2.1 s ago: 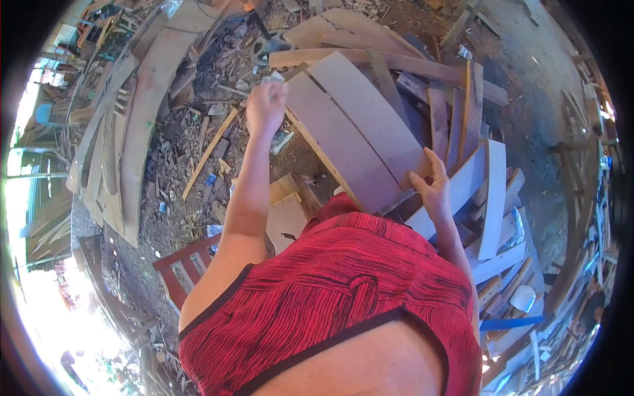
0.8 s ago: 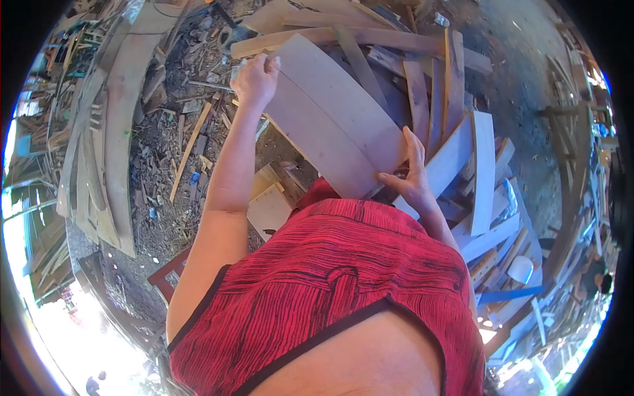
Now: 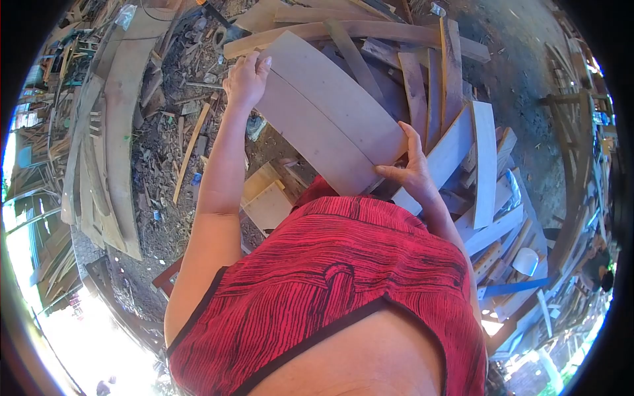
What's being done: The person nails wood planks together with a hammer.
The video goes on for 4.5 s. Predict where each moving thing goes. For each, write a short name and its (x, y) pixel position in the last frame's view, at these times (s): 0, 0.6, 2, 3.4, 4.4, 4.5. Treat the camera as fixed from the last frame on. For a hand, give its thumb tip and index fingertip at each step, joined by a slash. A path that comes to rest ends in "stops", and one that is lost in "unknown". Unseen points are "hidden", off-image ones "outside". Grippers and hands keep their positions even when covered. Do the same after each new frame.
left hand: (268, 60)/(256, 54) (269, 61)/(255, 57) (261, 57)/(257, 64) stops

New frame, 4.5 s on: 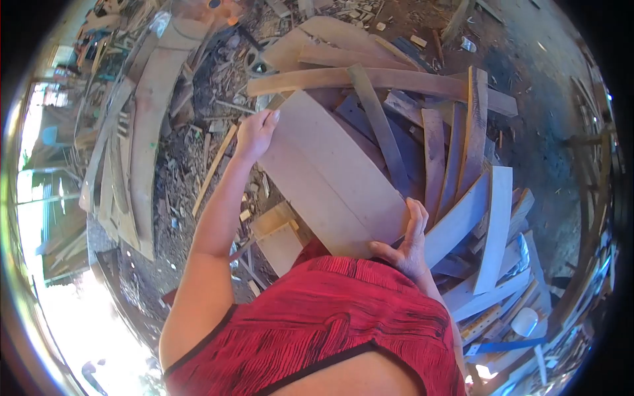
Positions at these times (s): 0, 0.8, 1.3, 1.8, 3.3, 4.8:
wide pale wooden plank: (310, 194) (313, 197) (311, 200) (311, 197) (315, 215) hidden
pale wooden plank with knot: (344, 163) (344, 167) (339, 167) (344, 167) (352, 183) (351, 173)
left hand: (277, 113)/(273, 119) (275, 114)/(276, 110) (275, 116)/(276, 109) (280, 110)/(282, 100) (373, 185)/(365, 152) unknown
right hand: (372, 246)/(411, 199) (370, 245)/(412, 202) (359, 249)/(398, 206) (357, 251)/(399, 206) (424, 273)/(440, 259) (410, 225)/(410, 202)

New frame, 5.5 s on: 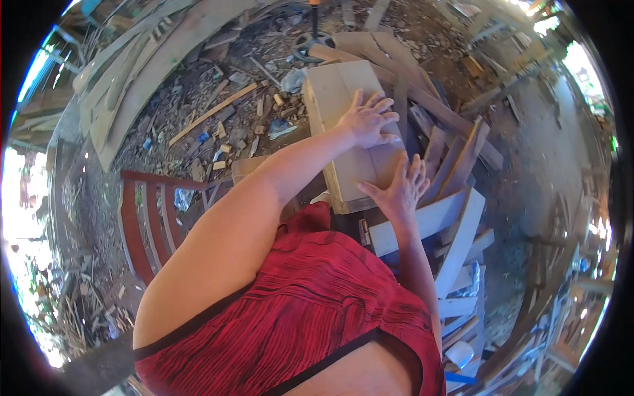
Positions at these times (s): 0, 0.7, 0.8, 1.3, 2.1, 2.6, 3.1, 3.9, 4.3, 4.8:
right hand: (361, 186)/(407, 153) (388, 221)/(425, 204) (406, 245)/(439, 235) (431, 276)/(456, 279) (410, 187)/(418, 168) (410, 185)/(415, 164) stops

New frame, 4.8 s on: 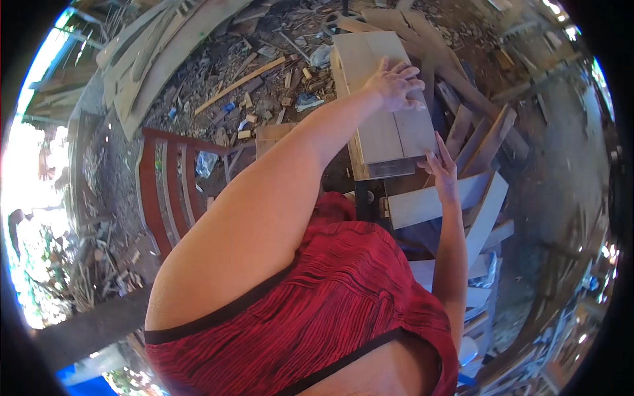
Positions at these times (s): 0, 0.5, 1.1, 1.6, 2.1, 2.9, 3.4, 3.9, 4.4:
right hand: (429, 153)/(435, 133) (429, 152)/(434, 134) (366, 170)/(408, 128) (361, 164)/(399, 127) (372, 169)/(418, 136) (430, 148)/(437, 137) (451, 250)/(460, 246) (430, 331)/(435, 333) (438, 308)/(447, 313)

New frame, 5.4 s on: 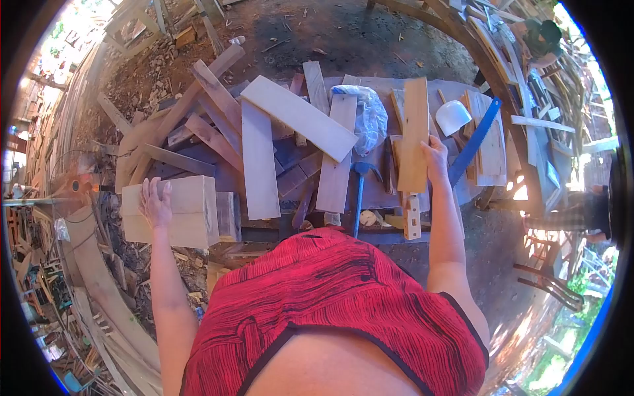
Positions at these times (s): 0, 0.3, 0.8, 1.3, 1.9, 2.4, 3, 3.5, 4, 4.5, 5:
whitish wooden slat: (300, 117) (300, 117) (294, 125) (279, 144) (275, 163) stops
pale wooden slat: (414, 136) (400, 124) (302, 120) (281, 142) (281, 172) stops
pale wooden slat with knots: (337, 158) (337, 158) (337, 158) (337, 158) (336, 152) (299, 146) stops
crumpled white plastic bag: (367, 119) (367, 119) (367, 119) (367, 119) (367, 119) (367, 119) (357, 111) (354, 107) (348, 115) (354, 113) (340, 114)
right hand: (421, 143)/(420, 136) (412, 131)/(408, 126) (309, 120)/(314, 115) (294, 152)/(301, 150) (342, 153)/(353, 151) (310, 143)/(311, 142) (344, 132)/(346, 130) (345, 110)/(348, 116) (315, 134)/(317, 126) (361, 111)/(359, 107) (338, 106)/(333, 109)

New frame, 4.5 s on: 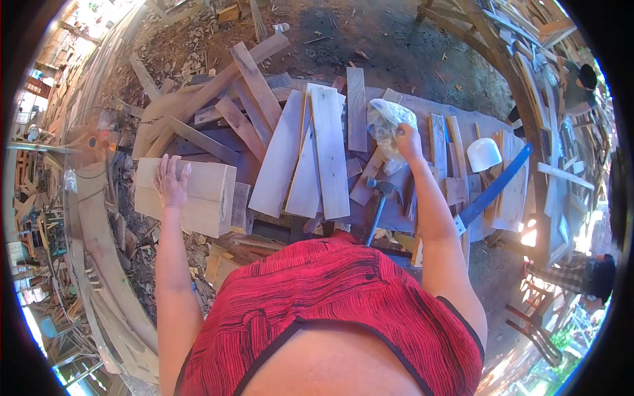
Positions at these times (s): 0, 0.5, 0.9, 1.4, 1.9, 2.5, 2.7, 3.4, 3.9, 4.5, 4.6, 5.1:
crumpled white plastic bag: (390, 131) (378, 132) (393, 125) (396, 124) (398, 119) (403, 124) (390, 127) (391, 128) (387, 124) stops
small metal nail: hidden hidden hidden hidden hidden hidden hidden hidden (404, 132) (265, 139) (237, 147) (211, 168)
right hand: (397, 129)/(396, 125) (377, 122)/(371, 124) (396, 128)/(399, 117) (394, 126)/(397, 111) (382, 115)/(383, 102) (417, 117)/(420, 116) (397, 114)/(397, 115) (408, 117)/(407, 120) (412, 127)/(403, 118) (271, 130)/(263, 129) (243, 141)/(236, 141) (205, 164)/(207, 165)

